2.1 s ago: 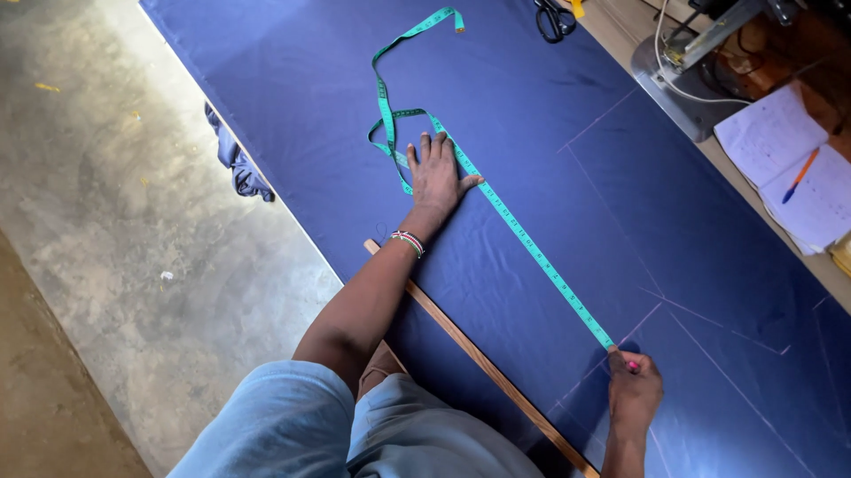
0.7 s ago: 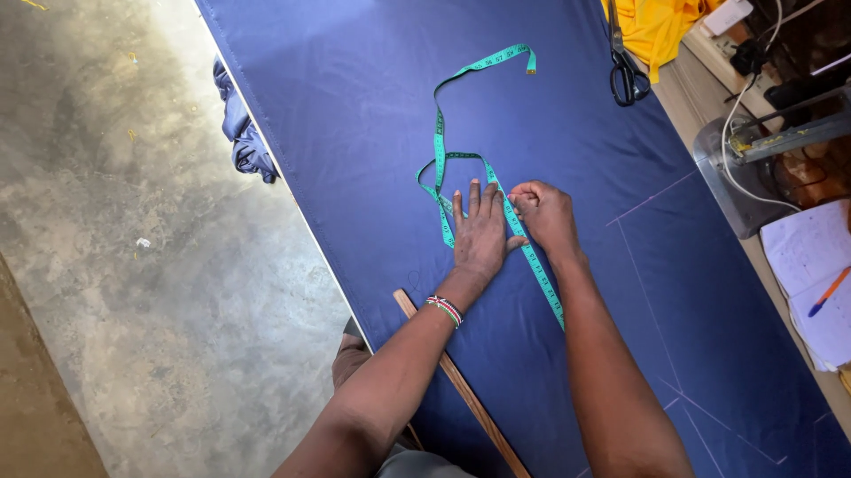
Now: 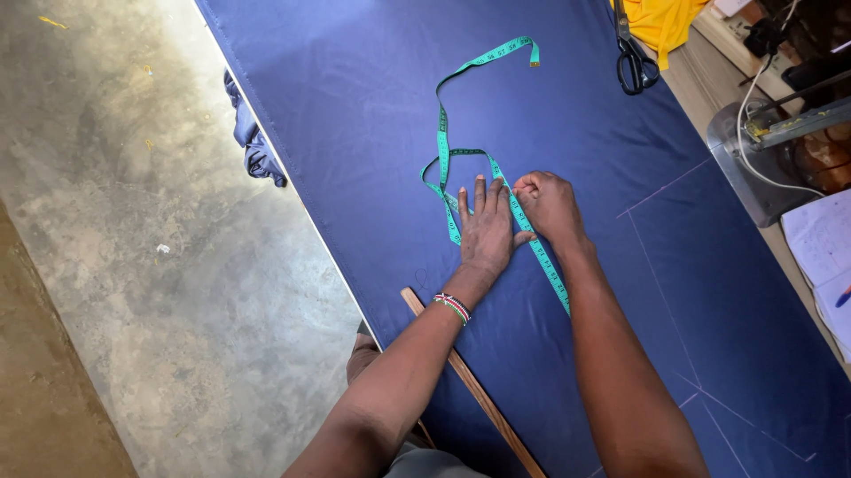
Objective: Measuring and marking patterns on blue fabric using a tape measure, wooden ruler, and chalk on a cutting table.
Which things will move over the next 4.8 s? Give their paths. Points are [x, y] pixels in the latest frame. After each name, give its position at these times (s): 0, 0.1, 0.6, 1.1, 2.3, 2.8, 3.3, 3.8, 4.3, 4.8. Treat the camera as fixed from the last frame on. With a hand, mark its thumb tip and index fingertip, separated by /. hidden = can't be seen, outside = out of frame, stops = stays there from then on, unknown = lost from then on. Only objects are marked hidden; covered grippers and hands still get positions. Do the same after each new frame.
green tape measure: [500, 178] [500, 177] [497, 179] [497, 185] [495, 192] [475, 168] [417, 107] [416, 99] [423, 126] [448, 214]
long wooden ruler: [495, 416] [495, 416] [495, 416] [495, 416] outside outside outside outside outside outside
pink chalk: [515, 191] [515, 191] [532, 181] [609, 405] hidden hidden hidden hidden hidden hidden
left hand: [535, 238]/[506, 189] [535, 238]/[506, 189] [533, 239]/[503, 189] [531, 238]/[498, 189] [493, 193]/[508, 191] [488, 198]/[492, 181] [432, 136]/[422, 113] [473, 179]/[475, 149] [484, 280]/[501, 239] [479, 386]/[502, 337]
right hand: [519, 194]/[518, 188] [519, 195]/[518, 188] [530, 182]/[537, 179] [620, 400]/[608, 399] outside outside outside outside outside outside/[639, 465]

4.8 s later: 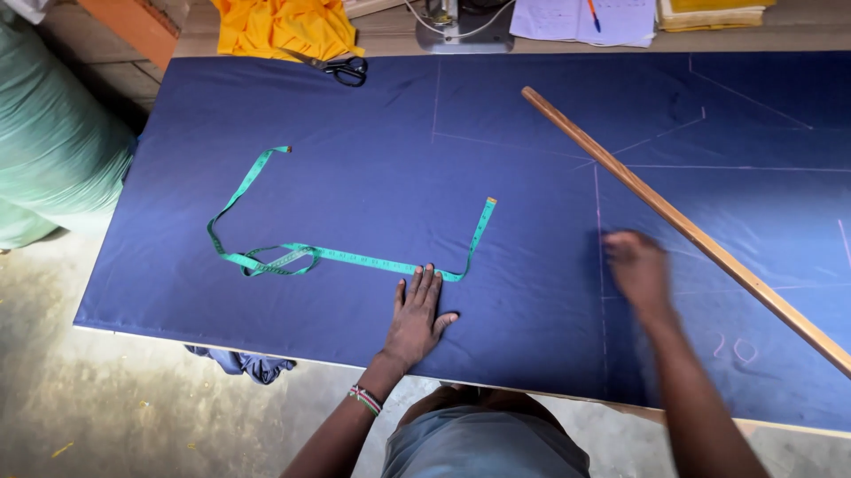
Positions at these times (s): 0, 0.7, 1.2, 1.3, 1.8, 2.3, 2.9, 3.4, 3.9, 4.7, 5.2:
green tape measure: [316, 252] [319, 256] [329, 268] [332, 269] [331, 274] [330, 296] [273, 289] [263, 290] [281, 287] [270, 289] [267, 290]
left hand: [457, 314]/[438, 273] [451, 320]/[432, 280] [460, 340]/[450, 296] [463, 344]/[453, 300] [463, 362]/[453, 315] [410, 329]/[389, 292] [344, 316]/[335, 281] [333, 315]/[319, 280] [348, 324]/[337, 292] [338, 315]/[328, 291] [343, 319]/[334, 293]
right hand: [616, 250]/[612, 238] [505, 217]/[508, 212] [591, 317]/[593, 316] [594, 321]/[598, 321] [599, 317]/[605, 319] [598, 312]/[609, 318] [598, 311]/[609, 318] [599, 310]/[610, 318] [606, 325]/[613, 324] [606, 322]/[617, 325] [620, 325]/[628, 325]

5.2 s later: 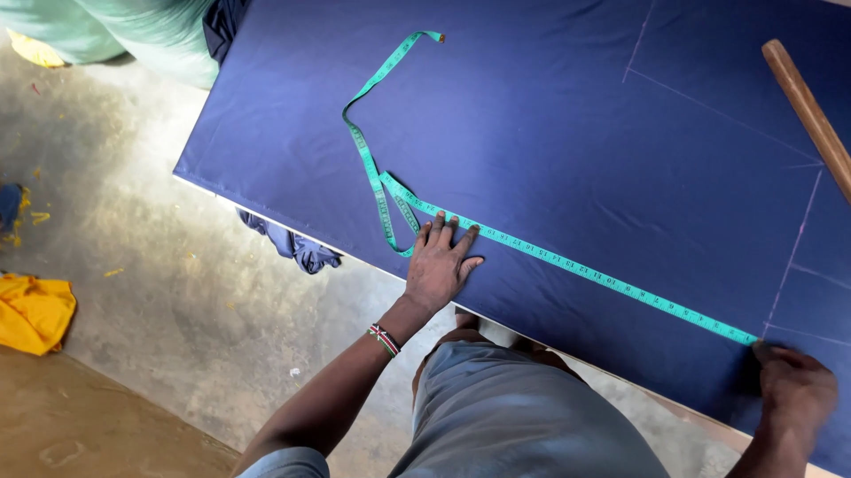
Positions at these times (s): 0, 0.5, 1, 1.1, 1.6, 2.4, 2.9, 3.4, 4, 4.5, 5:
green tape measure: [419, 204] [426, 208] [428, 206] [428, 206] [427, 205] [387, 178] [331, 94] [345, 93] [329, 70] stops
long wooden ruler: [822, 133] [822, 133] [822, 133] [822, 133] [822, 133] [822, 133] outside outside [727, 223] [640, 193] [560, 166]
pink chalk: hidden [532, 248] [493, 223] [490, 223] [491, 222] hidden hidden outside [775, 365] hidden hidden
left hand: [483, 258]/[475, 225] [490, 267]/[481, 232] [488, 268]/[482, 232] [487, 266]/[481, 232] [484, 261]/[481, 229] [439, 219]/[422, 191] [448, 167]/[415, 149] [529, 222]/[512, 194] [536, 102]/[513, 88] outside [599, 16]/outside
right hand: [764, 348]/[772, 350] [536, 238]/[530, 227] [491, 224]/[490, 217] [490, 224]/[490, 217] [492, 224]/[490, 216] [682, 271]/[689, 264] outside outside [741, 353]/[745, 361] unknown

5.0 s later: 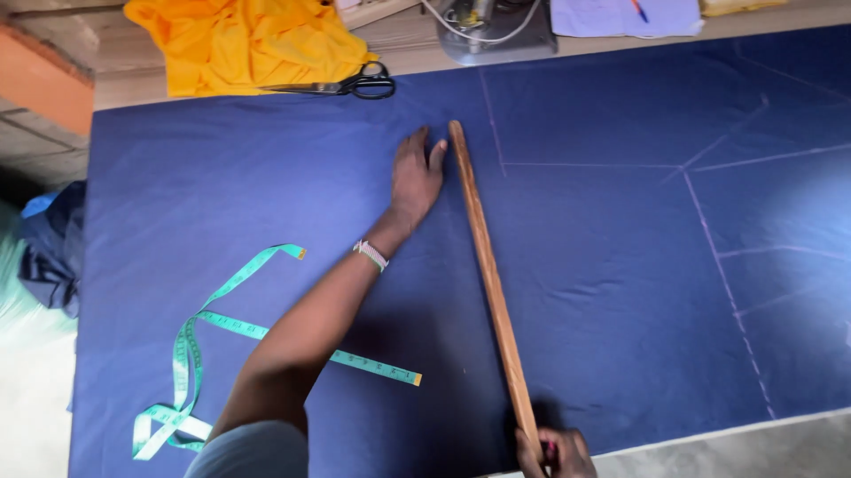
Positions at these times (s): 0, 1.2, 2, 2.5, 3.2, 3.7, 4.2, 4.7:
long wooden ruler: [496, 299] [442, 326] [448, 320] [452, 323] [465, 322] [474, 331] stops
left hand: [442, 144]/[427, 128] [414, 136]/[413, 112] [413, 140]/[421, 112] [404, 139]/[414, 112] [411, 142]/[416, 112] [436, 195]/[426, 142] [435, 195]/[425, 142] [428, 207]/[421, 141]
right hand: [521, 439]/[530, 439] outside outside outside outside outside outside outside

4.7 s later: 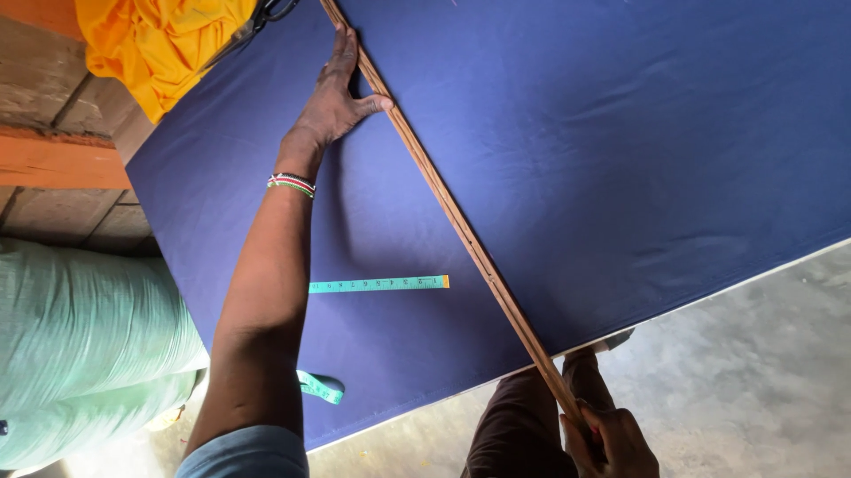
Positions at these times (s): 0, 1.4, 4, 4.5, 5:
long wooden ruler: [457, 220] [420, 161] [449, 193] [454, 200] [466, 205]
pink chalk: hidden [445, 162] hidden hidden [614, 390]
left hand: [394, 104]/[351, 31] [395, 110]/[349, 51] [398, 103]/[351, 41] [392, 99]/[352, 43] [401, 108]/[360, 53]
right hand: [563, 416]/[582, 416] [449, 165]/[446, 157] unknown

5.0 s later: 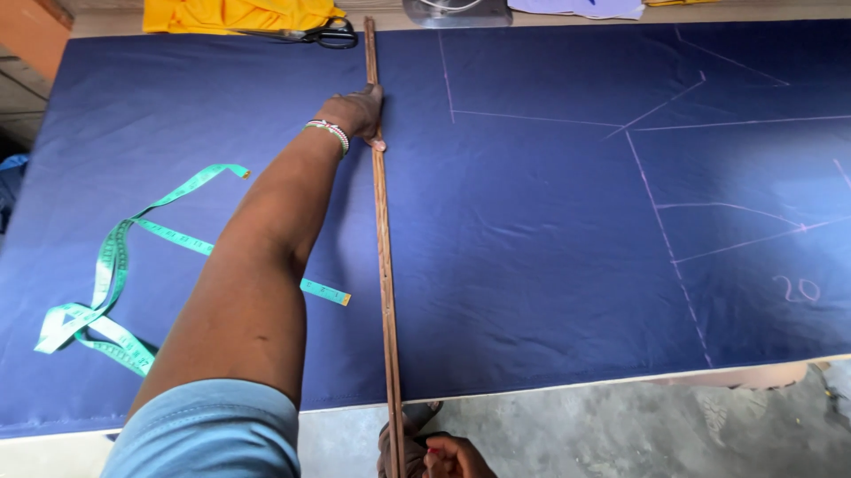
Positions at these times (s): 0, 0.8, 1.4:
long wooden ruler: [384, 252] [381, 262] [371, 233]
pink chalk: [432, 455] [425, 340] [512, 364]
left hand: [380, 154]/[372, 103] [377, 160]/[368, 103] [369, 136]/[371, 87]
right hand: [429, 455]/[432, 441] [428, 344]/[425, 337] [518, 367]/[511, 360]

